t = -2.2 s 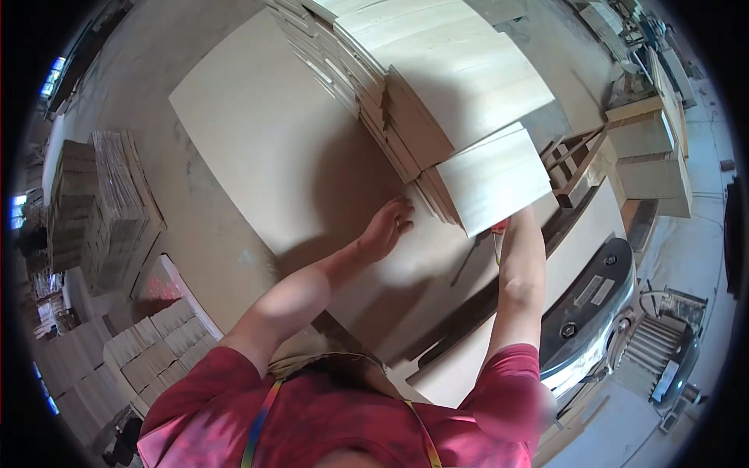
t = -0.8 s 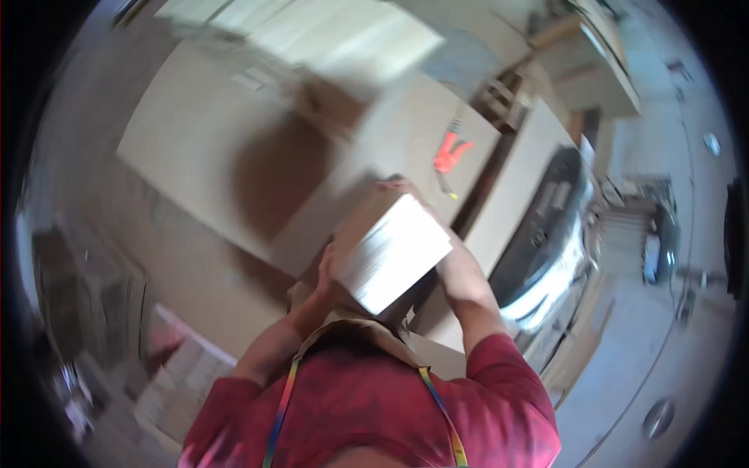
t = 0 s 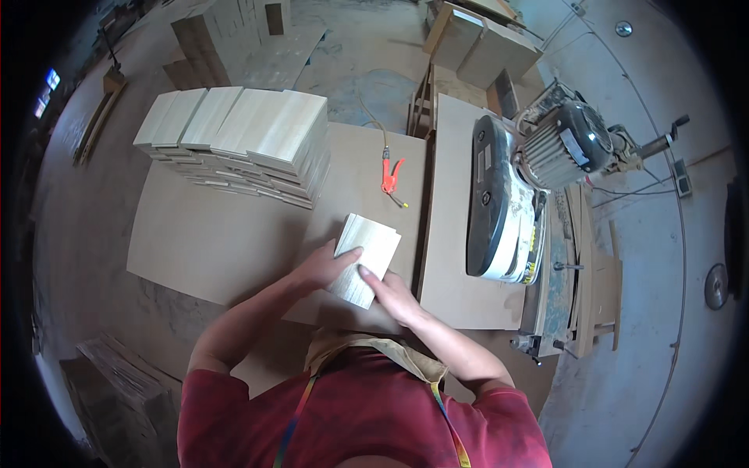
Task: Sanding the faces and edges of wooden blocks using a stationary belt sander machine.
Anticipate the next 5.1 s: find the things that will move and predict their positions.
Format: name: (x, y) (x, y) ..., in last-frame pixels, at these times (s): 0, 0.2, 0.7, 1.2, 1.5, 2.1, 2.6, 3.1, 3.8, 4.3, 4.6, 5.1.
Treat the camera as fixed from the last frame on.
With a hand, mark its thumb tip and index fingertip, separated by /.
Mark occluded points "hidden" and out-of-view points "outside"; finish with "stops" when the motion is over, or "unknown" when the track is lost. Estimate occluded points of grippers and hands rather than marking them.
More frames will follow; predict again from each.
stack of thin wooden boards: (364, 259) (354, 250) (339, 226) (415, 279) (423, 270) (426, 281) (418, 282) (417, 281) (436, 296) (413, 298) (414, 301) (421, 303)
thin wooden board: hidden hidden hidden hidden hidden (489, 302) (493, 275) hidden hidden hidden hidden hidden
thin wooden board: hidden hidden hidden hidden hidden hidden hidden hidden hidden (472, 313) (482, 293) hidden
left hand: (354, 251)/(349, 253) (346, 244)/(343, 247) (335, 231)/(323, 222) (404, 267)/(402, 241) (418, 260)/(413, 239) (418, 268)/(419, 251) (413, 258)/(408, 247) (409, 260)/(410, 251) (435, 278)/(427, 265) (402, 280)/(400, 264) (407, 282)/(403, 263) (416, 285)/(412, 266)
right hand: (364, 271)/(363, 277) (351, 265)/(352, 259) (343, 252)/(346, 233) (428, 295)/(423, 278) (426, 297)/(447, 277) (472, 319)/(486, 312) (449, 286)/(467, 273) (463, 313)/(482, 305) (433, 324)/(454, 305) (449, 340)/(468, 326) (466, 304)/(482, 294) (448, 337)/(475, 320)

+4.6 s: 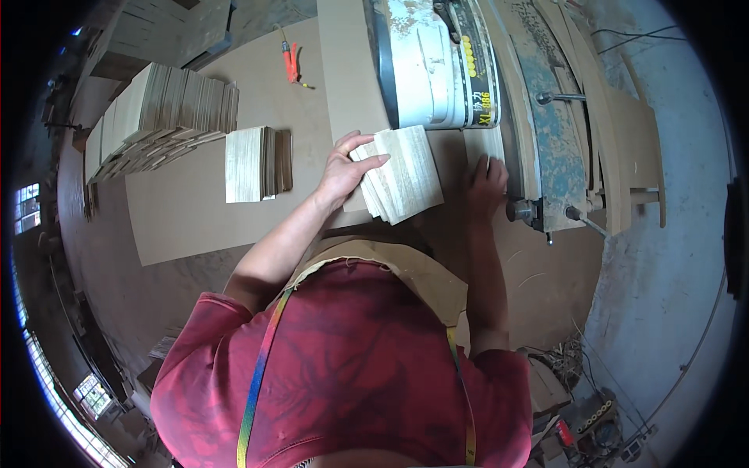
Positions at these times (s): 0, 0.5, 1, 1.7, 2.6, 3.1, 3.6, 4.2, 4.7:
stack of thin wooden boards: (400, 173) (407, 174) (406, 171) (400, 175) (416, 171) (409, 171) (412, 175) (409, 181) (415, 175)
thin wooden board: hidden (477, 179) (489, 141) hidden hidden hidden hidden hidden hidden
thin wooden board: hidden hidden hidden hidden (474, 178) (495, 139) hidden hidden hidden
thin wooden board: hidden hidden hidden hidden hidden hidden (435, 168) (495, 144) hidden
left hand: (383, 156)/(378, 139) (395, 157)/(388, 139) (393, 149)/(383, 135) (390, 153)/(382, 139) (406, 157)/(396, 134) (394, 154)/(385, 133) (398, 144)/(400, 132) (391, 167)/(384, 140) (405, 163)/(396, 137)
right hand: (471, 166)/(485, 151) (453, 204)/(478, 180) (459, 149)/(477, 136) (446, 210)/(470, 182) (458, 210)/(479, 187) (450, 151)/(468, 133) (424, 206)/(443, 173) (477, 154)/(488, 139) (465, 202)/(488, 180)

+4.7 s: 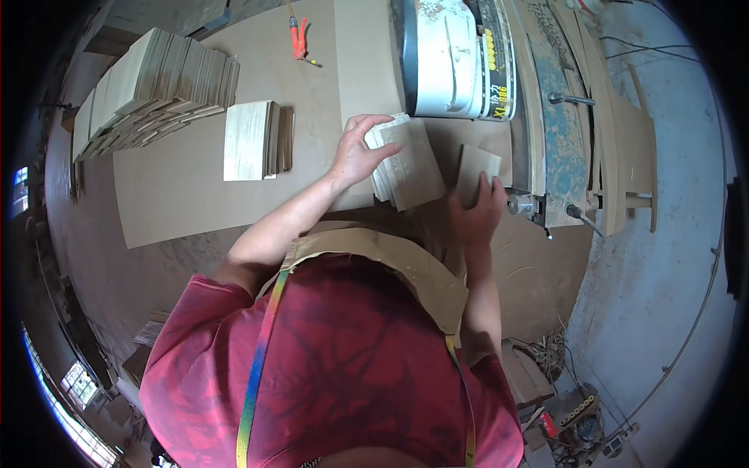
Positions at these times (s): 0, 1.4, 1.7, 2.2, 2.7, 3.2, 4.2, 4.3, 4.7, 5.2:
stack of thin wooden boards: (406, 161) (391, 161) (405, 156) (391, 164) (394, 159) (394, 159) (395, 162) (397, 157) (396, 164) (389, 161)
thin wooden board: hidden hidden hidden (485, 151) (495, 131) hidden hidden hidden hidden hidden
thin wooden board: hidden hidden hidden hidden hidden hidden hidden hidden (452, 166) (492, 135)
left hand: (397, 148)/(389, 122) (379, 149)/(372, 124) (399, 144)/(384, 119) (380, 151)/(375, 120) (385, 156)/(384, 124) (377, 156)/(379, 125) (381, 153)/(381, 128) (383, 151)/(381, 127) (390, 150)/(386, 125) (381, 141)/(381, 125)
right hand: (453, 193)/(478, 173) (465, 151)/(476, 136) (402, 180)/(425, 152) (465, 177)/(484, 161) (392, 184)/(413, 155) (470, 174)/(492, 162) (470, 156)/(487, 142) (462, 144)/(482, 129) (434, 193)/(459, 170) (452, 136)/(474, 121)

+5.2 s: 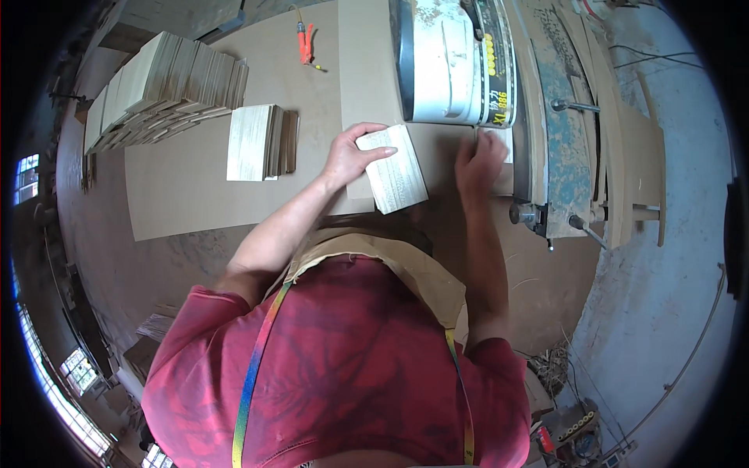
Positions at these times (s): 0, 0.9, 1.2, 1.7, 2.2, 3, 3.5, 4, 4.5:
stack of thin wooden boards: (394, 168) (391, 167) (402, 159) (394, 166) (404, 162) (393, 152) (400, 162) (390, 164) (395, 167)
thin wooden board: hidden hidden hidden hidden hidden hidden (465, 186) (488, 158) (491, 147)
left hand: (387, 149)/(387, 133) (371, 156)/(376, 131) (390, 146)/(389, 127) (376, 159)/(381, 132) (390, 142)/(392, 134) (378, 135)/(388, 128) (381, 150)/(386, 128) (365, 159)/(374, 129) (377, 156)/(378, 135)
right hand: (458, 145)/(480, 129) (469, 156)/(485, 143) (396, 183)/(420, 155) (476, 164)/(490, 147) (398, 184)/(420, 160) (393, 184)/(401, 163) (452, 213)/(469, 197) (474, 177)/(487, 162) (477, 167)/(488, 153)

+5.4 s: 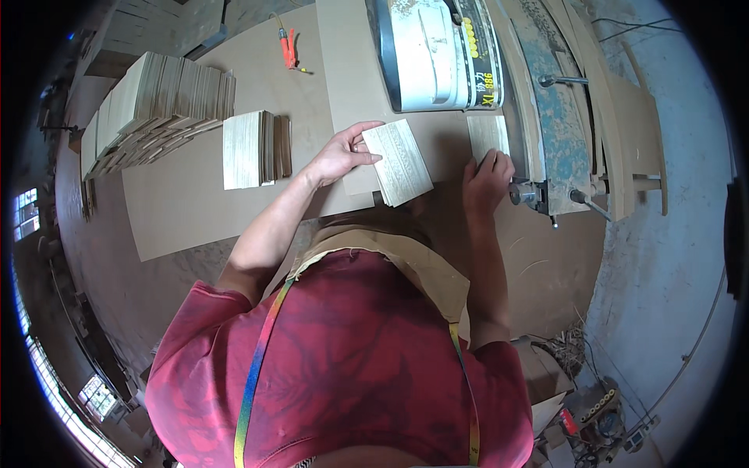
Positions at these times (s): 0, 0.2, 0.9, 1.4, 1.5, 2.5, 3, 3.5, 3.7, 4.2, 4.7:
thin wooden board: (488, 139) (486, 124) hidden hidden hidden hidden hidden hidden hidden hidden hidden
thin wooden board: hidden hidden (491, 143) (489, 114) hidden hidden hidden hidden hidden hidden hidden
thin wooden board: hidden hidden hidden hidden hidden (455, 160) (487, 123) hidden hidden hidden hidden
thin wooden board: hidden hidden hidden hidden hidden hidden hidden (490, 145) (486, 123) hidden hidden
thin wooden board: hidden hidden hidden hidden hidden hidden hidden hidden hidden (453, 161) (485, 122)
right hand: (473, 160)/(488, 149) (463, 137)/(477, 123) (473, 166)/(487, 152) (413, 180)/(429, 159) (425, 185)/(442, 163) (442, 187)/(460, 168) (450, 137)/(464, 123) (470, 172)/(483, 159) (467, 132)/(479, 121) (438, 183)/(454, 164) (455, 136)/(470, 122)

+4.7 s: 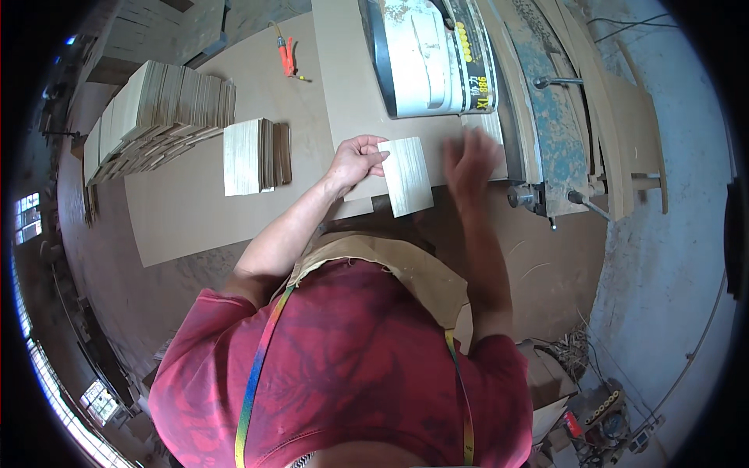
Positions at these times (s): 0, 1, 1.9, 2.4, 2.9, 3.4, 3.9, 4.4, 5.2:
stack of thin wooden boards: (406, 175) (505, 135) hidden hidden hidden hidden hidden hidden hidden
stack of thin wooden boards: (252, 157) (252, 157) (301, 150) (359, 169) (414, 164) (409, 166) (411, 165) (414, 162) (410, 171)
thin wooden board: hidden hidden hidden hidden hidden hidden (494, 147) (492, 120) hidden
left hand: (386, 150)/(387, 144) (262, 160)/(255, 147) (322, 140)/(322, 138) (374, 155)/(367, 114) (413, 147)/(407, 115) (399, 150)/(399, 118) (396, 150)/(393, 126) (402, 140)/(399, 126) (392, 156)/(394, 133)
right hand: (454, 143)/(468, 128) (456, 159)/(458, 146) (334, 151)/(347, 140) (409, 165)/(408, 145) (423, 176)/(442, 150) (417, 185)/(431, 161) (479, 166)/(493, 156) (413, 172)/(436, 145) (469, 172)/(487, 153)

